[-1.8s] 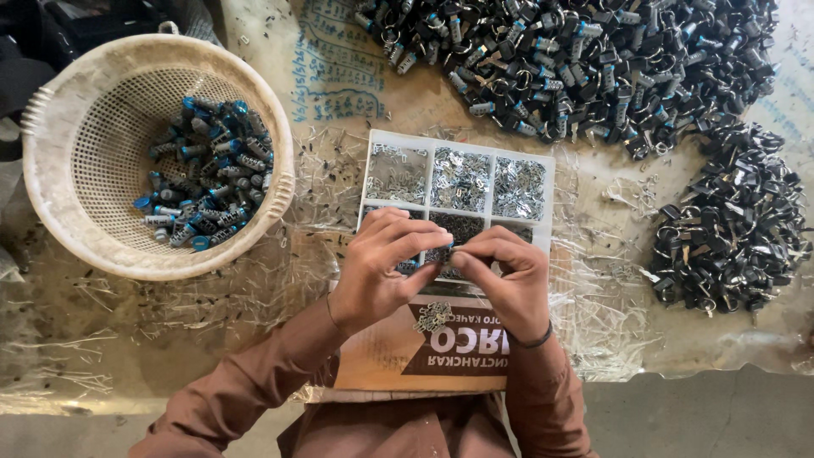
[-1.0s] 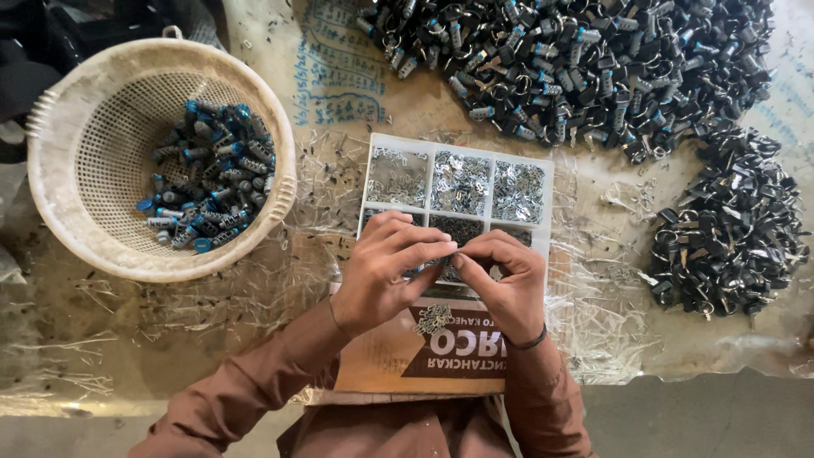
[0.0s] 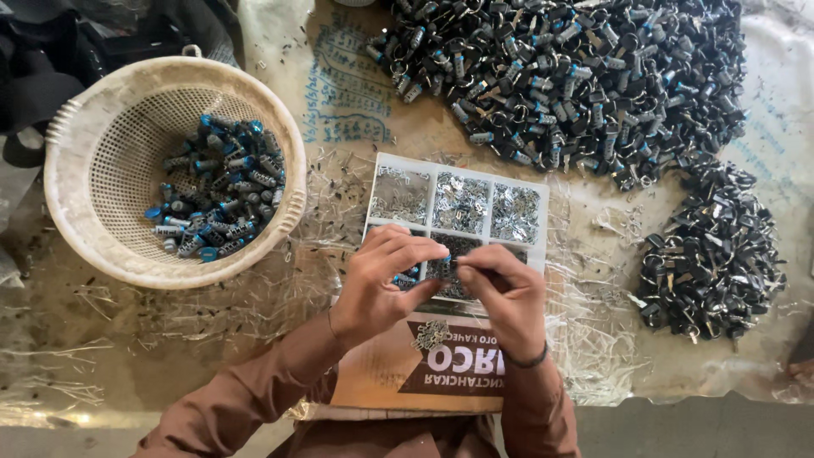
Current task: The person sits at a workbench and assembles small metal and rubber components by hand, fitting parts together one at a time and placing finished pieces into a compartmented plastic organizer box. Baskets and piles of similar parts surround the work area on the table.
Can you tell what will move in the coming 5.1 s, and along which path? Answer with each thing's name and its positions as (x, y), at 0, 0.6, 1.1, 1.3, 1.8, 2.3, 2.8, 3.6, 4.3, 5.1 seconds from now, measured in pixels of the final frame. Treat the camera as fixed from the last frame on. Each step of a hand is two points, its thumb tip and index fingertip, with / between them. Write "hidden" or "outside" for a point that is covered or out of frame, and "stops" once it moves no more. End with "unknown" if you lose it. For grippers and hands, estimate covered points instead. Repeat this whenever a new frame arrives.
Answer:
right hand: (460, 270)/(461, 258) (470, 266)/(480, 256) (458, 275)/(465, 266) (454, 276)/(462, 267) (458, 274)/(465, 267) (460, 275)/(469, 269) (459, 277)/(470, 271) stops

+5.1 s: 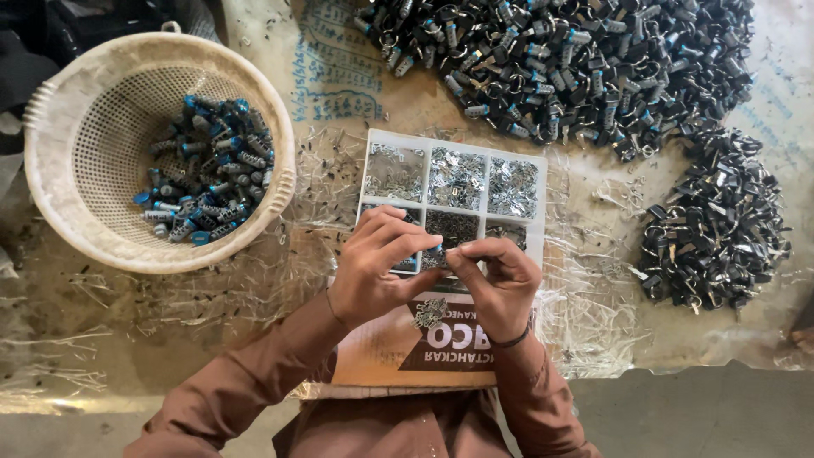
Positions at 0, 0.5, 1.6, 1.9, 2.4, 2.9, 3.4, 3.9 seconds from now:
right hand: (454, 259)/(464, 252) (449, 260)/(460, 249) (451, 258)/(466, 249) (443, 256)/(458, 246) (480, 231)/(479, 235) (447, 241)/(446, 231) (460, 238)/(459, 237) (450, 249)/(451, 242)

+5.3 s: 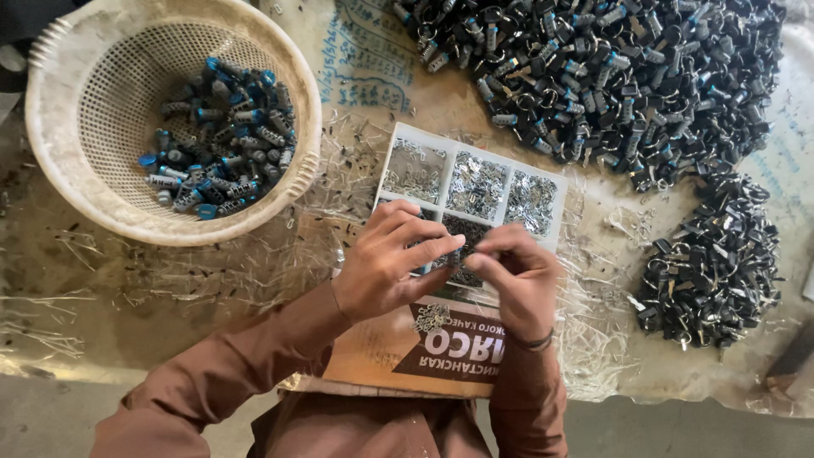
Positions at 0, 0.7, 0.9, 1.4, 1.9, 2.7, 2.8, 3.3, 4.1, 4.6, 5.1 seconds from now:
grey lock cylinder with blue cap: (448, 256) (446, 255) (445, 254) (446, 254) (444, 255) (452, 262) (450, 264) (452, 251) (418, 247) (499, 416) (364, 336)
left hand: (450, 271)/(459, 238) (448, 269)/(452, 235) (450, 271)/(452, 235) (450, 270)/(452, 235) (451, 272)/(449, 236) (450, 277)/(454, 242) (446, 279)/(456, 248) (453, 265)/(453, 232) (416, 277)/(418, 232) (487, 431)/(500, 400) (379, 353)/(356, 317)
right hand: (466, 256)/(477, 247) (471, 258)/(470, 256) (470, 255)/(470, 255) (474, 257)/(482, 249) (471, 257)/(479, 247) (470, 262)/(474, 238) (454, 275)/(457, 254) (672, 256)/(673, 236) (588, 324)/(596, 314) (530, 415)/(518, 388) (420, 393)/(457, 336)

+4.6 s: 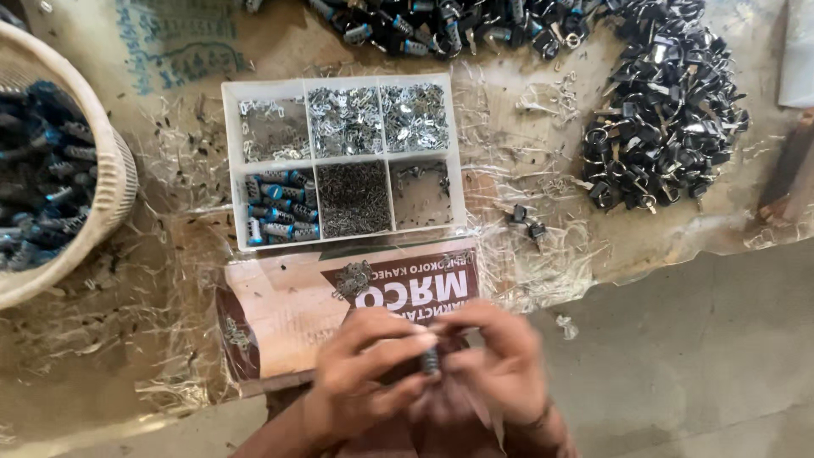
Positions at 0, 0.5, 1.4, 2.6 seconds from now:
grey lock cylinder with blue cap: (430, 358) (249, 328) (388, 348) (356, 371)
left hand: (425, 376)/(423, 341) (274, 340)/(229, 311) (387, 366)/(382, 326) (358, 394)/(348, 351)
right hand: (476, 343)/(461, 319) (364, 359)/(377, 289) (426, 342)/(430, 331) (393, 354)/(391, 332)

